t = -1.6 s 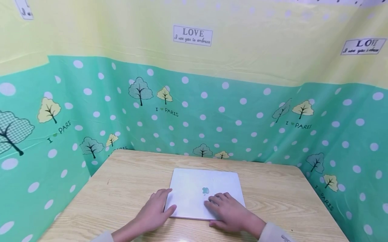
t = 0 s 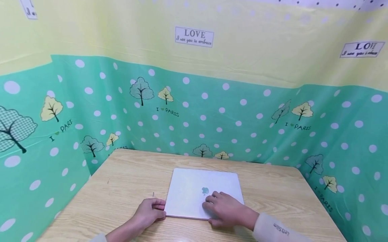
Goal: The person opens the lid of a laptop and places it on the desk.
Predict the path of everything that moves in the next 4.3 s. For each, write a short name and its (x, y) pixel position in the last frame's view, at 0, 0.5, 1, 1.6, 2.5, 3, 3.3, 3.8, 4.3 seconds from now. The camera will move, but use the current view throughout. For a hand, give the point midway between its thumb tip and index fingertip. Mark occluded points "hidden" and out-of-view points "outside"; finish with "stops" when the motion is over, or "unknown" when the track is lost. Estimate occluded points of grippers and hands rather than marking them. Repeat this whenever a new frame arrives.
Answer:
silver laptop: (206, 194) (205, 193) (206, 192) (207, 191) (207, 190) (207, 189) (207, 189) (207, 185) (207, 181)
right hand: (203, 216) (204, 217) (208, 211) (209, 203) (213, 187) (213, 178) (213, 172) (212, 163) (212, 151)

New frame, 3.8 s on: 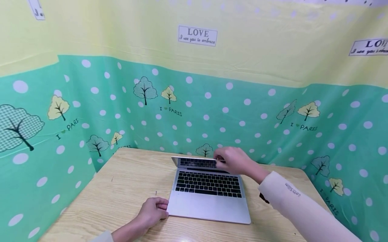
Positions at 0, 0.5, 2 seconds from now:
silver laptop: (209, 185) (209, 181) (210, 176)
right hand: (215, 162) (214, 151) (213, 132)

